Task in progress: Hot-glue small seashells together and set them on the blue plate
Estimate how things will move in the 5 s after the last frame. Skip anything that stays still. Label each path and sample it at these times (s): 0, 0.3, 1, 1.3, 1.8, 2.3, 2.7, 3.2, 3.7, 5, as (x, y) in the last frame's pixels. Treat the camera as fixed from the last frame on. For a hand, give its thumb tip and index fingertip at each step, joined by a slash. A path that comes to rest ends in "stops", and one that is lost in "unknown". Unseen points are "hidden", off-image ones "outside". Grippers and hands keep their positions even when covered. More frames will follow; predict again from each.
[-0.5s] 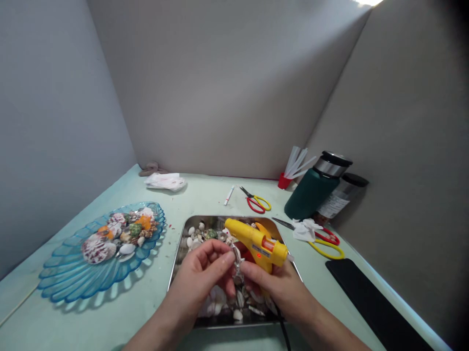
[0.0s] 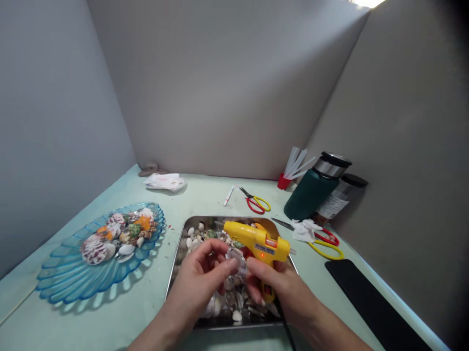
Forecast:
right hand: (246, 258)/(238, 262) (247, 252)/(243, 252) (246, 256)/(245, 257) (245, 257)/(244, 256) (244, 258)/(243, 258) (246, 257)/(244, 257) (246, 257)/(244, 255) (244, 258)/(243, 257) (242, 263)/(242, 260) (241, 265)/(241, 264)

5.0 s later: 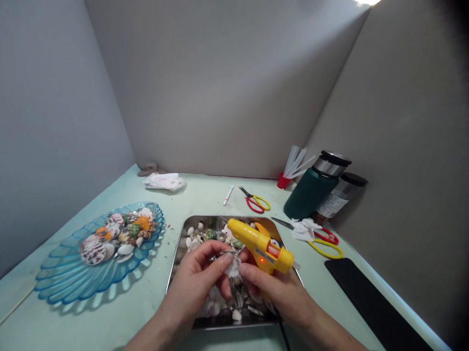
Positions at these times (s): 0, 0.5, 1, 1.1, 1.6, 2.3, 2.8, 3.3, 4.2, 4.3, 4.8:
small white seashell piece: (233, 262) (235, 260) (232, 257) (234, 255) (237, 254) stops
left hand: (234, 252)/(233, 255) (237, 258)/(239, 249) (236, 262)/(233, 249) (237, 262)/(235, 245) (235, 258)/(237, 239) (236, 258)/(241, 239) (238, 259)/(239, 241) (238, 258)/(239, 243) (238, 260)/(239, 241) (240, 260)/(240, 241) (239, 263)/(235, 239)
right hand: (240, 265)/(240, 263) (242, 269)/(240, 267) (240, 269)/(239, 256) (241, 267)/(240, 255) (240, 267)/(242, 249) (239, 267)/(245, 263) (240, 266)/(242, 246) (241, 267)/(241, 245) (239, 266)/(241, 247) (239, 267)/(241, 248) (239, 267)/(241, 251)

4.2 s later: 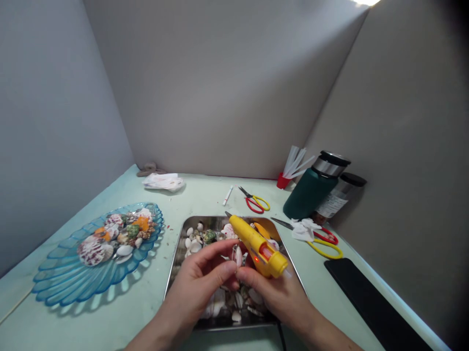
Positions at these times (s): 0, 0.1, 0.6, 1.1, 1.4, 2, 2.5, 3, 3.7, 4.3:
yellow hot glue gun: (259, 247) (258, 247) (259, 244) (264, 240) (264, 244) (263, 247) (266, 247) (269, 245) (264, 240) (265, 239)
left hand: (237, 261)/(239, 242) (239, 261)/(240, 242) (238, 264)/(235, 240) (237, 255)/(234, 263) (241, 258)/(238, 252) (241, 263)/(241, 265) (231, 254)/(236, 251) (233, 254)/(236, 244) (238, 261)/(237, 265) (237, 259)/(235, 268)
right hand: (239, 267)/(240, 248) (239, 268)/(240, 249) (238, 268)/(240, 252) (243, 260)/(243, 244) (242, 261)/(240, 255) (242, 264)/(241, 257) (243, 261)/(241, 258) (245, 258)/(243, 256) (244, 254)/(243, 248) (244, 256)/(244, 247)

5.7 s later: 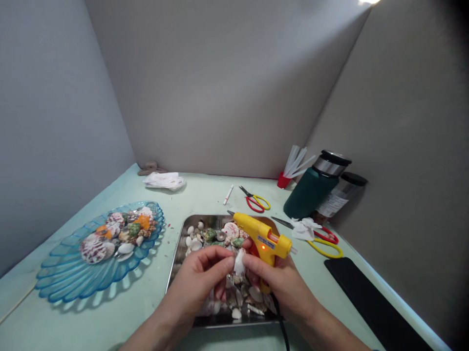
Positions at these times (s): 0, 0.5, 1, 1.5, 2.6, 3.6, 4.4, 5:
yellow hot glue gun: (264, 236) (264, 236) (265, 236) (261, 237) (256, 240) stops
left hand: (239, 257)/(236, 264) (242, 261)/(232, 262) (244, 261)/(234, 264) (238, 255)/(233, 260) (236, 252)/(228, 253) (237, 255)/(236, 251) (236, 258)/(237, 255) (237, 257)/(237, 258)
right hand: (244, 255)/(244, 247) (243, 253)/(244, 245) (244, 252)/(245, 245) (242, 250)/(239, 249) (241, 253)/(236, 261) stops

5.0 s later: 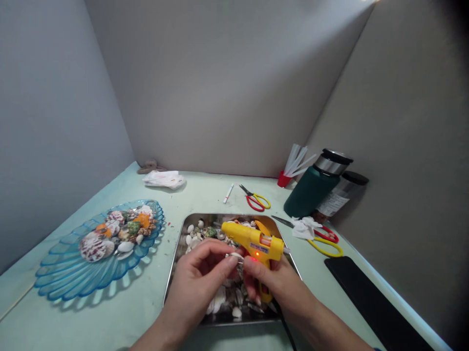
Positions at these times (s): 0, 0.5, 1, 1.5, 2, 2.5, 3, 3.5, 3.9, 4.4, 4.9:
yellow hot glue gun: (256, 242) (258, 241) (264, 239) (264, 237) (263, 238) (268, 243) (265, 253) (258, 256) stops
small white seashell piece: (236, 259) (236, 257) (239, 259) (239, 260) (239, 262) (228, 249) (204, 237) (210, 238) stops
left hand: (237, 256)/(238, 257) (239, 258)/(236, 255) (242, 265)/(242, 245) (243, 271)/(239, 245) (243, 269)/(240, 245) (225, 245)/(229, 235) (200, 228)/(217, 223) (205, 226)/(215, 236) (207, 226)/(216, 238) stops
right hand: (242, 257)/(236, 260) (244, 252)/(244, 271) (246, 252)/(257, 286) (247, 249)/(246, 266) (245, 254)/(249, 271) (246, 252)/(245, 265) (244, 266)/(236, 266) (240, 272)/(235, 271) (240, 272)/(237, 273) stops

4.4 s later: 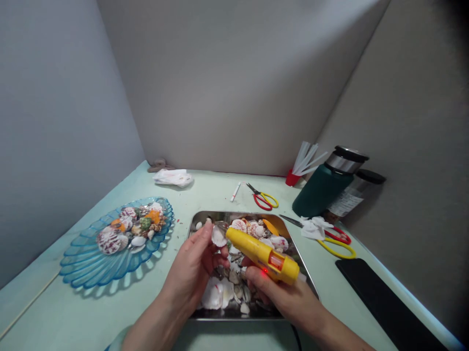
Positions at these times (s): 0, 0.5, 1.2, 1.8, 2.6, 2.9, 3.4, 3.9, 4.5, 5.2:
yellow hot glue gun: (265, 254) (266, 255) (268, 254) (268, 255) (268, 254) (275, 248) (284, 244) stops
small white seashell piece: (219, 234) (219, 235) (218, 235) (220, 236) (221, 239) (228, 242) (245, 259) stops
left hand: (214, 224)/(223, 237) (214, 223)/(224, 238) (216, 226)/(228, 229) (220, 228)/(228, 238) (218, 228)/(223, 237) (226, 232)/(236, 238) (246, 253)/(253, 248) (244, 254)/(254, 245) (246, 256)/(254, 247) (246, 256)/(253, 253)
right hand: (246, 273)/(246, 269) (246, 272)/(245, 266) (249, 266)/(244, 266) (249, 268)/(246, 267) (249, 267)/(246, 269) (254, 257)/(250, 259) (259, 250)/(255, 247) (256, 251)/(254, 255) (258, 250)/(255, 248) (258, 251)/(254, 248)

